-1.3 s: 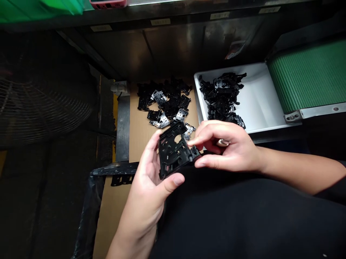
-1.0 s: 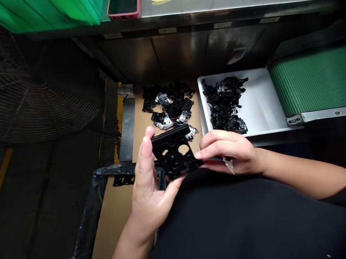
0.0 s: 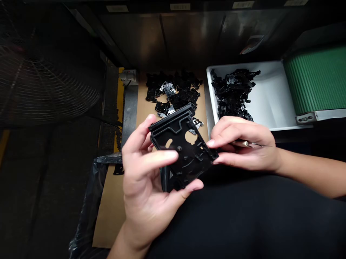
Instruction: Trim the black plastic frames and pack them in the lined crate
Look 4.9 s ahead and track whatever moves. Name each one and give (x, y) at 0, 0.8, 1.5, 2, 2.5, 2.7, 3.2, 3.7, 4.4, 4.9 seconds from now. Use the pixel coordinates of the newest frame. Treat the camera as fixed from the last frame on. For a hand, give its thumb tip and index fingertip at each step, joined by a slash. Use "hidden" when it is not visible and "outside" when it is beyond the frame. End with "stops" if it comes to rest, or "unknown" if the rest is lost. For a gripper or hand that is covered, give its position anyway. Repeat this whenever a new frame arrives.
black plastic frame: (181, 149) (180, 147) (178, 147) (166, 154) (150, 165) (138, 172) (107, 183) (94, 188) (84, 203) (110, 190)
small metal trimming knife: (243, 144) (242, 142) (245, 140) (238, 144) (224, 150) (211, 155) (181, 162) (165, 169) (151, 186) (134, 194)
left hand: (202, 182)/(175, 154) (198, 176)/(147, 124) (198, 181)/(142, 126) (188, 187)/(125, 138) (177, 194)/(102, 151) (169, 197)/(89, 160) (146, 204)/(54, 176) (134, 210)/(36, 187) (128, 221)/(21, 209) (111, 199)/(116, 178)
right hand: (214, 162)/(209, 151) (211, 166)/(209, 149) (212, 169)/(213, 147) (205, 174)/(206, 153) (189, 182)/(188, 161) (179, 190)/(178, 166) (151, 198)/(148, 179) (135, 205)/(132, 184) (122, 221)/(118, 199) (123, 208)/(116, 202)

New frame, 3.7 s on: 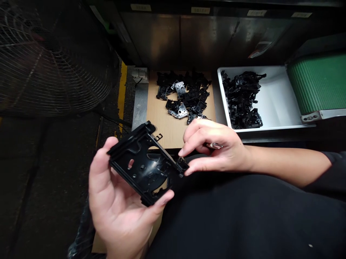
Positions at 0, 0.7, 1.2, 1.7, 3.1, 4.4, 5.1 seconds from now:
black plastic frame: (146, 163) (136, 179) (135, 178) (111, 177) (119, 170) (122, 178) (184, 121)
small metal trimming knife: (214, 146) (204, 160) (163, 181) (174, 168) (175, 160) (174, 163) (215, 122)
left hand: (175, 191)/(102, 155) (168, 202)/(85, 177) (137, 188)/(135, 169) (115, 172)/(110, 174) (127, 168)/(120, 167) (124, 177)/(123, 178) (189, 125)/(172, 115)
right hand: (186, 180)/(183, 160) (175, 195)/(171, 173) (152, 195)/(144, 189) (165, 177)/(167, 175) (165, 167)/(171, 168) (163, 171)/(172, 172) (200, 132)/(197, 121)

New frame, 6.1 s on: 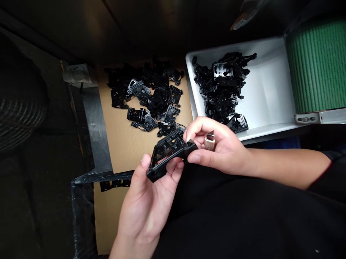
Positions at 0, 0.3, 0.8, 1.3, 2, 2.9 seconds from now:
black plastic frame: (170, 153) (158, 164) (149, 179) (133, 202) (121, 238) outside
small metal trimming knife: (210, 142) (203, 146) (199, 155) (207, 170) (205, 179) (198, 208)
left hand: (149, 150)/(162, 160) (142, 153)/(165, 152) (137, 161)/(160, 159) (141, 197)/(120, 155) (134, 210)/(125, 164) outside/(74, 208)
right hand: (187, 171)/(195, 146) (177, 179)/(191, 152) (172, 189)/(186, 160) (183, 190)/(177, 176) (183, 205)/(174, 188) (170, 258)/(157, 238)

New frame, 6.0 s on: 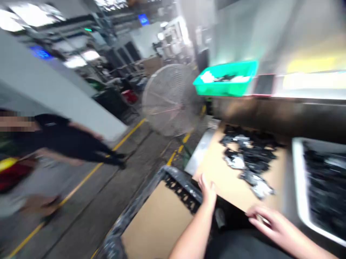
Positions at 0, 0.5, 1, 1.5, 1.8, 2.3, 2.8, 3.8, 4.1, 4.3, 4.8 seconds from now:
black plastic frame: hidden (246, 174) (243, 172) (238, 168) (300, 200) outside outside outside outside outside outside
small metal trimming knife: (262, 219) (341, 240) outside outside outside outside outside outside hidden hidden hidden
left hand: (212, 179)/(208, 174) (258, 178)/(251, 171) (243, 170)/(237, 167) (239, 165)/(233, 161) (283, 184)/(280, 185) outside outside outside outside unknown
right hand: (252, 223)/(247, 224) (325, 237)/(316, 235) outside outside outside outside outside unknown

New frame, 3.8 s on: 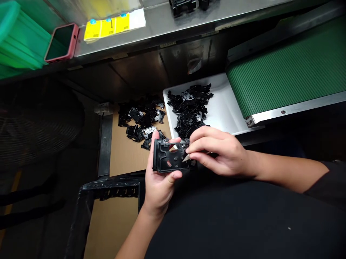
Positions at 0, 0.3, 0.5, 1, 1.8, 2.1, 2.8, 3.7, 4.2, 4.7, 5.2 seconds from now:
black plastic frame: (171, 155) (177, 151) (178, 150) (178, 151) (177, 132) (175, 133) (172, 144) (152, 156) (109, 182) (68, 211) (49, 226)
small metal trimming knife: (188, 157) (212, 147) (211, 148) (208, 129) (204, 120) (202, 119) (209, 135) (196, 139) (147, 166) (90, 198) (53, 217)
left hand: (179, 170)/(157, 136) (170, 165)/(159, 133) (193, 178)/(156, 130) (189, 176)/(155, 133) (165, 132)/(173, 133) (164, 134)/(171, 132) (181, 168)/(151, 134) (166, 178)/(119, 151) (123, 209)/(56, 187) (76, 244)/outside (58, 249)/outside
right hand: (194, 157)/(189, 155) (194, 171)/(192, 151) (192, 174)/(194, 153) (192, 143)/(182, 123) (183, 133)/(187, 130) (180, 131)/(185, 130) (189, 155)/(184, 143) (175, 169)/(173, 152) (124, 201)/(122, 181) (68, 237)/(67, 217) (36, 252)/(41, 234)

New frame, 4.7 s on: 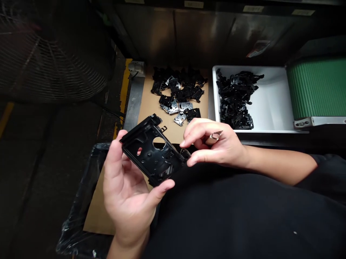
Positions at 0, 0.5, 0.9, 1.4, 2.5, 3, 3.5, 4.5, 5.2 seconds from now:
black plastic frame: (153, 151) (126, 160) (132, 168) (155, 175) hidden (218, 153) stops
black plastic frame: hidden hidden hidden hidden (209, 115) (255, 114) (261, 115) (267, 113) (283, 112)
small metal trimming knife: (214, 137) (161, 149) (137, 180) (160, 166) (238, 121) (283, 107) (283, 120) (286, 120) (329, 119)
left hand: (177, 182)/(115, 144) (137, 185)/(73, 163) (131, 170)/(132, 163) (152, 175)/(149, 174) (210, 112)/(207, 111) (248, 115)/(235, 99) (273, 125)/(240, 94) (283, 125)/(246, 90) (292, 141)/(255, 90)
right hand: (186, 171)/(183, 151) (137, 180)/(136, 163) (127, 191)/(120, 185) (152, 173)/(151, 171) (227, 122)/(225, 111) (271, 114)/(261, 103) (292, 121)/(285, 124) (296, 122)/(289, 128) (311, 137)/(301, 120)

